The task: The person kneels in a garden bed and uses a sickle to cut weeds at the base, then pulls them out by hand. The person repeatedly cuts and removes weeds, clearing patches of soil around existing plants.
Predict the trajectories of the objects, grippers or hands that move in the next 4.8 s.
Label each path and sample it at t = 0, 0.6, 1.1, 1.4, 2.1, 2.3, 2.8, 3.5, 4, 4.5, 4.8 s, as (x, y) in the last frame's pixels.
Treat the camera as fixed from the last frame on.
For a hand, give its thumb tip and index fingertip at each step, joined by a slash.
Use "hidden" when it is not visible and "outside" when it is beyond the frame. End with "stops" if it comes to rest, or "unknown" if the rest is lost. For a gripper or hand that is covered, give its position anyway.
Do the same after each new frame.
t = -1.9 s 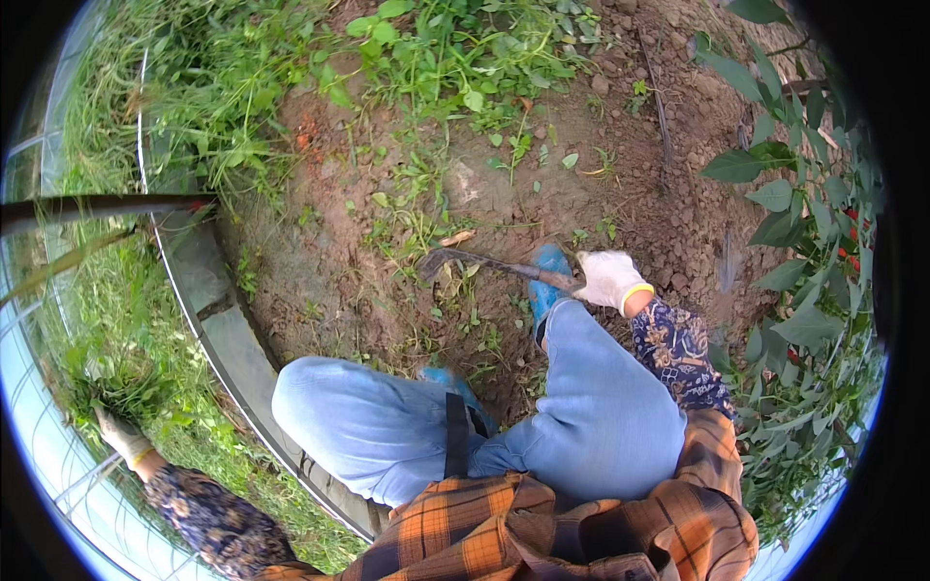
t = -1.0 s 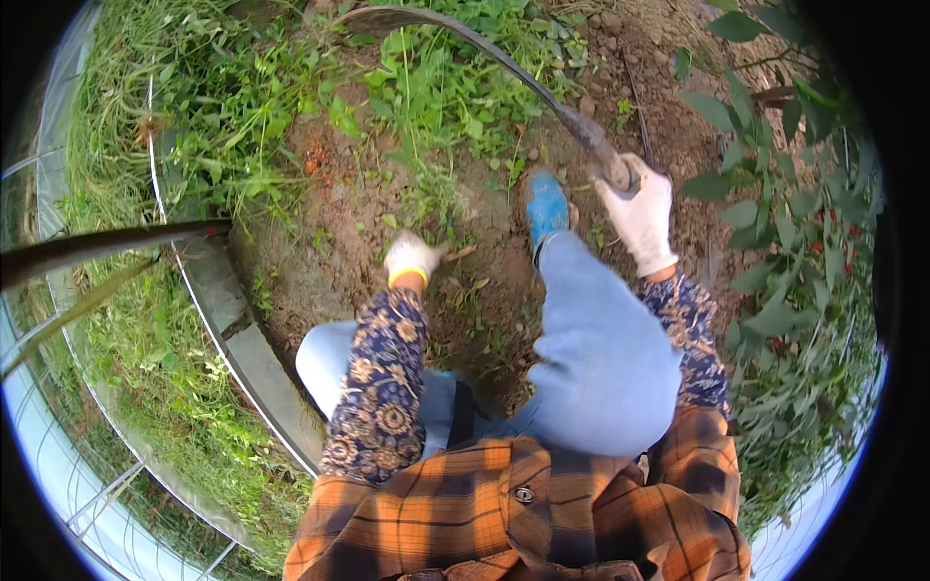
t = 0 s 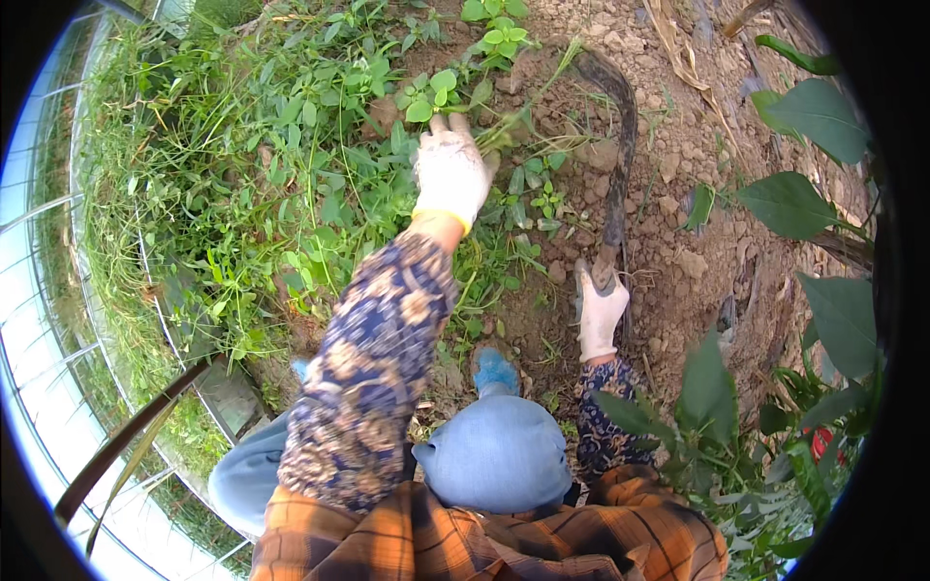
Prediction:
long curved sickle: (622, 167) (537, 145) (521, 137) (442, 166) (493, 128) (513, 160) (507, 171) (594, 125) (567, 173) (465, 157) (472, 165)
large bunch of long leafy weeds: (458, 116) (424, 138) (343, 239) (348, 266) (384, 162) (389, 147) (379, 157) (310, 199) (236, 271) (368, 138) (370, 137)
left hand: (476, 156)/(444, 121) (415, 169)/(407, 166) (364, 283)/(356, 274) (362, 297)/(357, 284) (396, 172)/(394, 170) (388, 173)/(387, 170) (383, 177)/(382, 172) (314, 228)/(306, 200) (228, 297)/(218, 282) (354, 157)/(357, 147) (367, 153)/(369, 151)
right hand: (582, 264)/(587, 266) (508, 239)/(510, 244) (508, 244)/(514, 253) (518, 243)/(538, 236) (493, 225)/(516, 224) (512, 251)/(530, 250) (495, 257)/(502, 261) (541, 238)/(543, 246) (543, 276)/(547, 282) (468, 261)/(472, 264) (483, 266)/(487, 266)

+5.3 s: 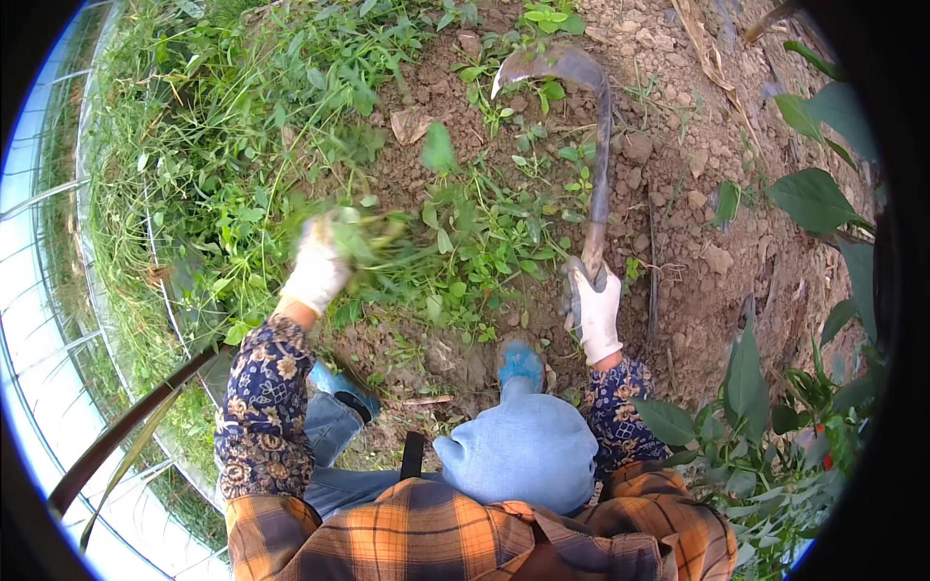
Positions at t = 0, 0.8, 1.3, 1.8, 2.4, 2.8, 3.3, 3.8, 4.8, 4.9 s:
long curved sickle: (603, 153) (634, 169) (664, 188) (698, 222) (696, 291) (606, 231) (629, 240) (614, 284) (553, 231) (557, 221)
large bunch of long leafy weeds: (356, 240) (448, 250) (449, 233) (567, 232) (493, 295) (500, 256) (495, 287) (461, 312) (425, 351) (440, 330)
left hand: (352, 247)/(356, 221) (435, 256)/(444, 255) (430, 228)/(429, 227) (581, 234)/(584, 227) (493, 305)/(504, 282) (498, 259)/(497, 245) (486, 291)/(487, 257) (454, 321)/(461, 310) (429, 352)/(430, 341) (430, 330)/(434, 313)
right hand: (571, 265)/(573, 267) (589, 273)/(590, 270) (612, 282)/(615, 281) (643, 326)/(650, 314) (613, 378)/(622, 374) (604, 335)/(612, 331) (604, 346)/(610, 347) (595, 375)/(600, 380) (561, 329)/(567, 323) (563, 324)/(568, 319)

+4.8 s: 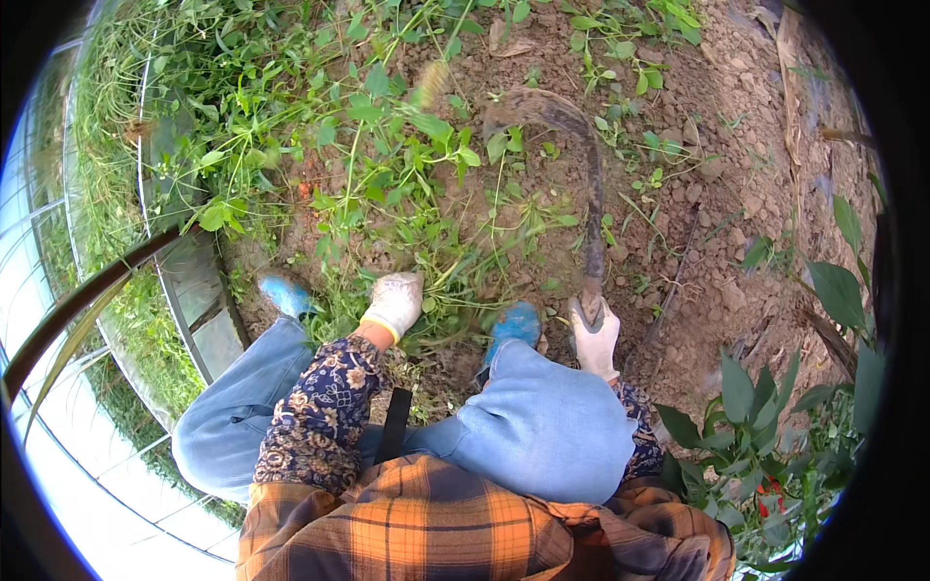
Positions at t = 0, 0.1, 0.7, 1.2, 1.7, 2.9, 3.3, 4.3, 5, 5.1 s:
long curved sickle: (594, 203) (602, 195) (605, 180) (588, 187) (593, 203) (579, 185) (610, 177) (527, 114) (538, 127) (546, 129)
large bunch of long leafy weeds: (414, 283) (440, 265) (403, 227) (440, 258) (407, 281) (427, 272) (468, 199) (386, 189) (349, 199) (361, 195)
left hand: (419, 286)/(421, 273) (430, 263)/(438, 245) (390, 227)/(390, 217) (425, 249)/(435, 217) (389, 272)/(389, 270) (429, 268)/(437, 244) (450, 172)/(459, 145) (374, 187)/(378, 182) (327, 194)/(338, 188) (346, 179)/(360, 170)
right hand: (571, 303)/(577, 299) (575, 298)/(580, 295) (570, 295)/(576, 288) (568, 301)/(575, 299) (571, 312)/(578, 309) (562, 297)/(567, 298) (576, 288)/(581, 284) (523, 221)/(532, 225) (525, 248)/(527, 243) (532, 243)/(535, 243)

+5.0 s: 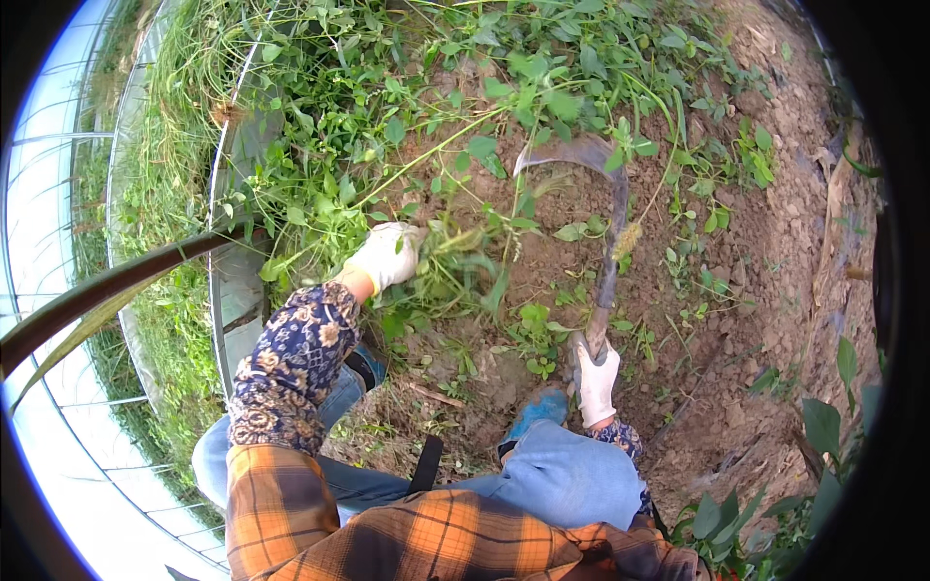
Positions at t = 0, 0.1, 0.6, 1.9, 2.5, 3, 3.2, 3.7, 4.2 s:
long curved sickle: (615, 240) (622, 245) (642, 243) (637, 229) (643, 234) (639, 233) (651, 230) (318, 286) (570, 102)
large bunch of long leafy weeds: (429, 259) (445, 261) (470, 156) (432, 196) (420, 217) (414, 250) (406, 244) (393, 248) (415, 255)
left hand: (410, 248)/(419, 244) (436, 242)/(449, 236) (459, 138)/(455, 137) (395, 159)/(398, 145) (402, 211)/(405, 203) (391, 246)/(398, 238) (379, 240)/(384, 230) (401, 255)/(398, 247) (418, 284)/(409, 270)
right hand: (575, 345)/(577, 341) (583, 343)/(586, 343) (582, 344)/(580, 347) (585, 342)/(585, 344) (587, 341)/(587, 343) (584, 340)/(583, 344) (596, 344)/(600, 339) (432, 263)/(437, 247) (598, 200)/(609, 199)

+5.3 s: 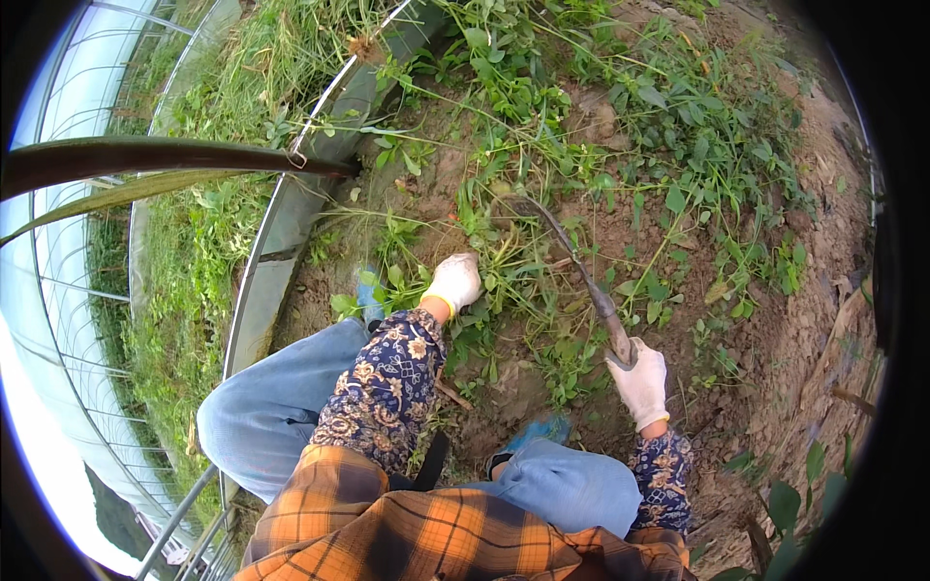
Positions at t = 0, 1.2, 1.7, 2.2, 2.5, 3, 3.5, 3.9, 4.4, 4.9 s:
long curved sickle: (575, 261) (781, 293) (760, 291) (709, 192) (368, 222) (818, 230) (766, 338) (745, 319) (745, 337) (818, 362)
large bunch of long leafy weeds: (487, 254) (437, 159) (498, 192) (496, 227) (489, 229) (506, 178) (495, 129) (558, 118) (304, 14) outside
left hand: (468, 276)/(467, 253) (406, 169)/(412, 159) (461, 198)/(483, 180) (480, 217)/(476, 218) (486, 232)/(486, 216) (487, 157)/(495, 136) (479, 116)/(477, 99) (517, 74)/(544, 59) (278, 3)/(260, 5) (577, 66)/(586, 31)
right hand: (607, 358)/(621, 350) (675, 368)/(670, 374) (649, 369)/(648, 373) (638, 298)/(650, 294) (512, 175)/(520, 168) (715, 328)/(709, 334) (661, 402)/(657, 407) (652, 388)/(649, 394) (663, 394)/(661, 399) (760, 435)/(769, 430)

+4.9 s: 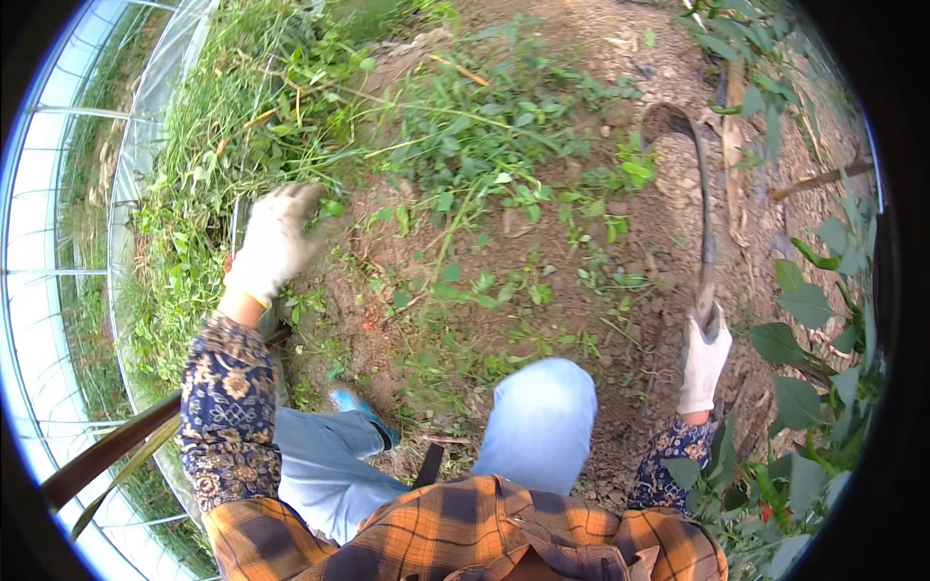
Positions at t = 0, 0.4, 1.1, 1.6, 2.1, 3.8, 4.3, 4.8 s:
long curved sickle: (708, 218) (709, 272) (693, 225) (692, 224) (689, 226) (695, 237) (693, 260) (658, 205)
handful of broadleaf weeds: hidden (560, 188) (581, 205) (564, 199) (541, 89) (623, 159) (531, 265) (505, 130)
left hand: (335, 219)/(328, 187) (559, 218)/(577, 189) (566, 241)/(584, 232) (563, 230)/(559, 227) (531, 104)/(527, 103) (610, 179)/(617, 176) (492, 276)/(491, 273) (483, 159)/(476, 139)
right hand: (692, 315)/(704, 303) (714, 351)/(731, 319) (716, 282)/(726, 270) (718, 284)/(728, 274) (712, 287)/(722, 275) (708, 301)/(718, 298) (692, 310)/(698, 305) (690, 273)/(702, 250)

